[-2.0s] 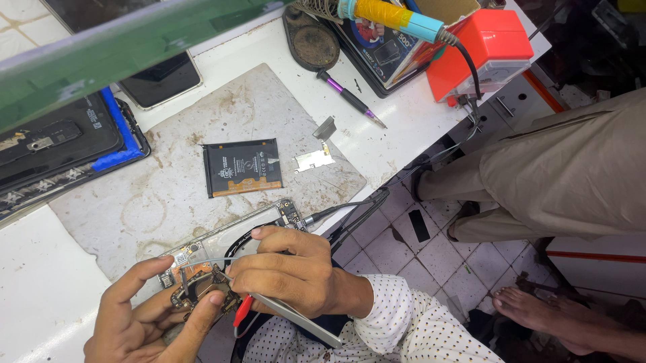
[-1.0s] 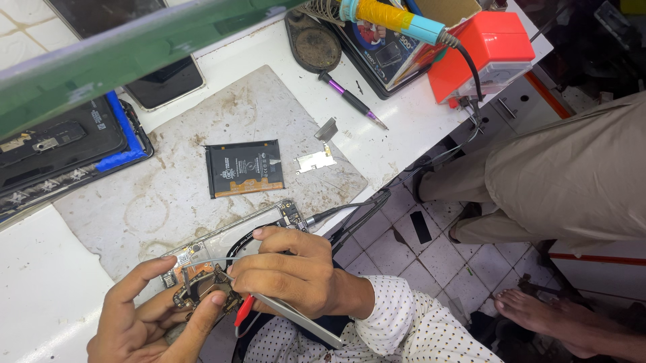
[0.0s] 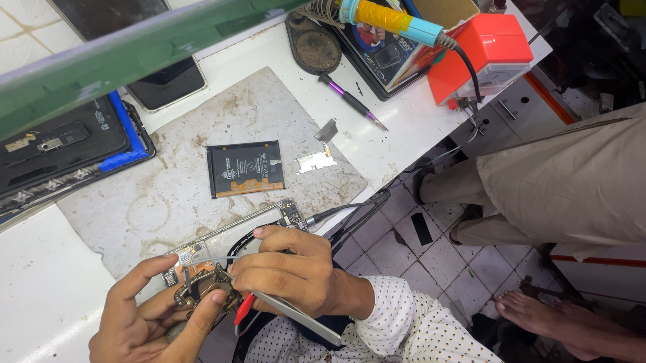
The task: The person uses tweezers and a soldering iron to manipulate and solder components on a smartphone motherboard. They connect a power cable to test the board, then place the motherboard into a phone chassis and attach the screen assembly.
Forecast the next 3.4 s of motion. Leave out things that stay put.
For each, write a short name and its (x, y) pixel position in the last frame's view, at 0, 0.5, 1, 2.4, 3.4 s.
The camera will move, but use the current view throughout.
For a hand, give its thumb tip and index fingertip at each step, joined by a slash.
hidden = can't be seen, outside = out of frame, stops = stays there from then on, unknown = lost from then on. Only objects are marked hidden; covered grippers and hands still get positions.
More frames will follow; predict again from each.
smartphone motherboard: (207, 288) (206, 289) (202, 286) (183, 304) (195, 288)
phone chassis with flex cables: (244, 242) (244, 242) (242, 243) (198, 292) (225, 271)
metal tweezers: (293, 315) (293, 316) (301, 305) (247, 262) (338, 217)
red alligator clip lead: (244, 309) (243, 309) (257, 313) hidden hidden
grey lead with bare metal clip: (187, 275) (186, 276) (183, 271) (175, 285) (183, 270)
left hand: (212, 295)/(167, 259) (211, 295)/(166, 258) (211, 292)/(163, 254) (200, 310)/(156, 258) (208, 294)/(177, 249)
right hand: (236, 294)/(240, 280) (235, 296)/(239, 281) (247, 288)/(251, 281) (208, 264)/(198, 248) (318, 219)/(302, 212)

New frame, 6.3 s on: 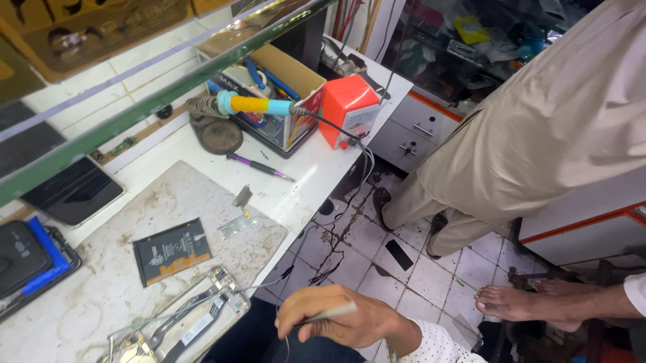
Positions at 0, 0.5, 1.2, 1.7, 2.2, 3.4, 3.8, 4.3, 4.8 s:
smartphone motherboard: (131, 351) (131, 351) (131, 351) (131, 351) (131, 351) outside outside outside outside
metal tweezers: (325, 315) (277, 337) outside (286, 359) outside (230, 303) (233, 320) (243, 328) (239, 330)
red alligator clip lead: hidden outside outside outside outside (239, 320) (237, 342) (243, 351) (239, 352)
grey lead with bare metal clip: (111, 346) (111, 346) (111, 346) (111, 346) (111, 346) outside (130, 347) (140, 349) (141, 347)
left hand: (265, 350)/(258, 338) outside/(262, 360) outside outside outside outside outside/(115, 353) outside/(145, 361) outside/(143, 360)
right hand: (299, 338)/(287, 326) (291, 335)/(282, 334) (308, 356)/(310, 360) (305, 361)/(299, 353) outside/(297, 359) (190, 325)/(198, 300) (190, 342)/(204, 313) (201, 343)/(216, 320) (198, 344)/(213, 320)

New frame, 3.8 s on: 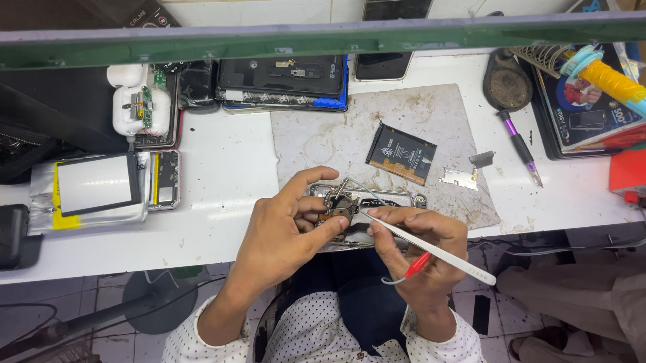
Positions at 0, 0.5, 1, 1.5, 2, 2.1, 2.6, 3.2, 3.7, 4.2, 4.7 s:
smartphone motherboard: (339, 207) (345, 216) (343, 214) (343, 214) (341, 216) (337, 219) (323, 218) (318, 217) (323, 217) (320, 217) (315, 219)
metal tweezers: (429, 248) (428, 260) (423, 258) (421, 258) (416, 259) (414, 257) (420, 259) stops
red alligator clip lead: (418, 265) (413, 275) (410, 272) (405, 271) (401, 268) (404, 268) (414, 271) stops
grey lead with bare metal clip: (340, 189) (343, 196) (344, 195) (344, 195) (337, 204) (334, 199) (319, 196) (314, 195) (318, 194) (316, 195) (311, 197)
left hand: (343, 222)/(335, 183) (343, 224)/(343, 207) (342, 223)/(342, 205) (343, 222)/(343, 205) (341, 227)/(338, 203) (336, 228)/(333, 204) (323, 220)/(320, 202) (319, 218)/(316, 202) (323, 219)/(319, 200) (320, 219)/(316, 201) (315, 220)/(311, 203)
right hand: (381, 227)/(415, 221) (383, 235)/(414, 233) (381, 233)/(409, 230) (379, 234)/(404, 231) (375, 228)/(405, 228) (376, 227)/(406, 227) (387, 229)/(422, 228) stops

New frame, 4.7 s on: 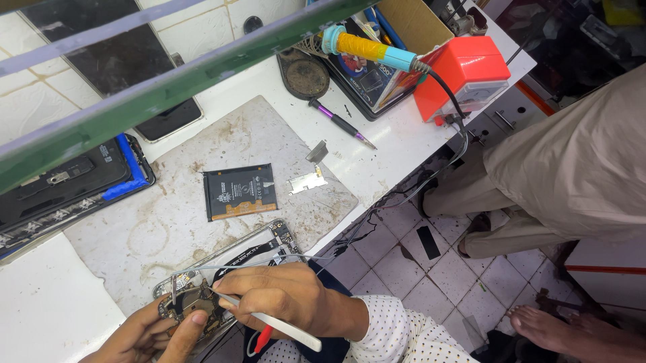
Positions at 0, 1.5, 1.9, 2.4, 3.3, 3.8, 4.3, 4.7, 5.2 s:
smartphone motherboard: (192, 307) (187, 305) (183, 308) (180, 309) (180, 310) (177, 318) (172, 323) (155, 325) (158, 342)
metal tweezers: (264, 319) (306, 303) (309, 273) (305, 272) (323, 151) (320, 173) stops
red alligator clip lead: (262, 338) (307, 323) (318, 290) (314, 287) (321, 164) (314, 172) stops
grey lead with bare metal clip: (174, 287) (179, 286) (176, 291) (175, 287) (174, 288) (173, 295) (163, 305) hidden hidden
left hand: (190, 310)/(177, 293) (192, 316)/(183, 294) (190, 324)/(179, 297) (193, 316)/(192, 306) (196, 321)/(193, 303) (190, 329)/(188, 318) (186, 336)/(187, 325) (174, 341)/(147, 292) outside/(157, 301)
right hand: (223, 309)/(244, 294) (243, 307)/(266, 291) (252, 298)/(269, 278) (249, 298)/(263, 276) (330, 187)/(336, 169) (323, 182)/(328, 167) (165, 301)/(167, 292) outside (197, 348)/(179, 331)

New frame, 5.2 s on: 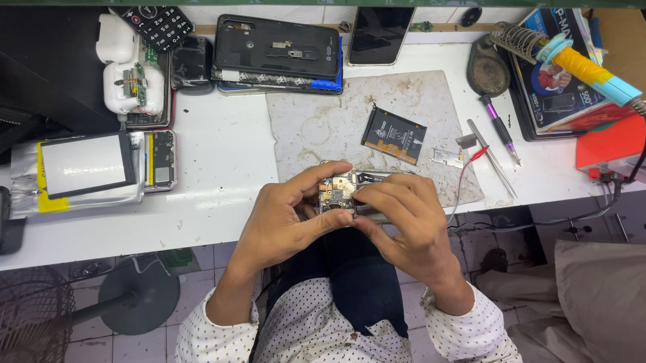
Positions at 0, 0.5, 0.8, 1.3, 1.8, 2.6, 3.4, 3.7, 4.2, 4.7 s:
phone chassis with flex cables: (371, 196) (366, 195) (362, 193) (371, 190) (364, 196) (356, 196) (360, 196) (378, 188) stops
blue and yellow soldering iron: (580, 66) (580, 66) (580, 66) (580, 66) (580, 66) (580, 66) (580, 66) (580, 66) (611, 79) (580, 332)
left hand: (348, 218)/(347, 168) (347, 219)/(349, 173) (355, 218)/(354, 168) (344, 216)/(348, 171) (342, 213)/(349, 166) (344, 214)/(350, 169) (341, 211)/(343, 163) (345, 201)/(343, 158) stops
right hand: (354, 218)/(361, 194) (357, 212)/(360, 198) (357, 200)/(358, 194) (354, 197)/(353, 195) (366, 190)/(385, 176) (355, 178)/(359, 174) (358, 192)/(367, 167) (446, 148)/(468, 123) (625, 76)/(608, 56) (601, 342)/(594, 315)

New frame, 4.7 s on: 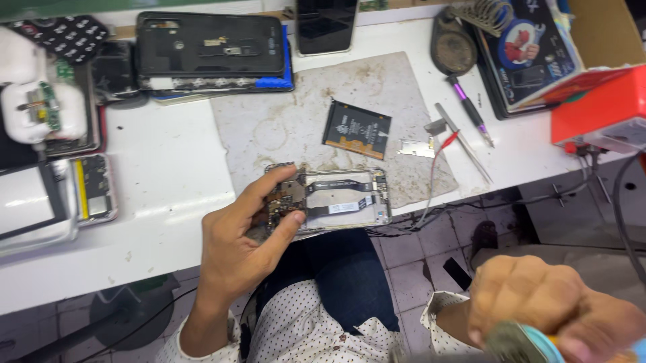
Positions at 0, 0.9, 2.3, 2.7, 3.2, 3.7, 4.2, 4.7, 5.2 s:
smartphone motherboard: (286, 195) (287, 195) (283, 178) (276, 176) (246, 182) (188, 194) (264, 186) (278, 193) (283, 180)
phone chassis with flex cables: (333, 200) (333, 200) (333, 200) (333, 200) (321, 203) (310, 97) (224, 33) (233, 27) (233, 27)
black phone battery: (357, 129) (357, 129) (357, 129) (357, 129) (357, 129) (357, 129) (357, 129) (370, 114) (365, 114)
blue and yellow soldering iron: (545, 348) (416, 244) (613, 93) (569, 5) (569, 31) stops
left hand: (300, 214)/(289, 167) (301, 213)/(292, 164) (298, 195)/(284, 148) (287, 198)/(272, 149) (264, 202)/(239, 153) (207, 212)/(180, 175) (279, 207)/(268, 168) (290, 207)/(286, 167) (294, 193)/(287, 158)
right hand: (569, 351)/(560, 327) (401, 234)/(409, 217) (610, 62)/(616, 69) (544, 31)/(579, 4) (338, 242)/(322, 185) (319, 153)/(319, 70) (265, 79)/(257, 15) (360, 121)/(359, 79) (375, 248)/(371, 222)

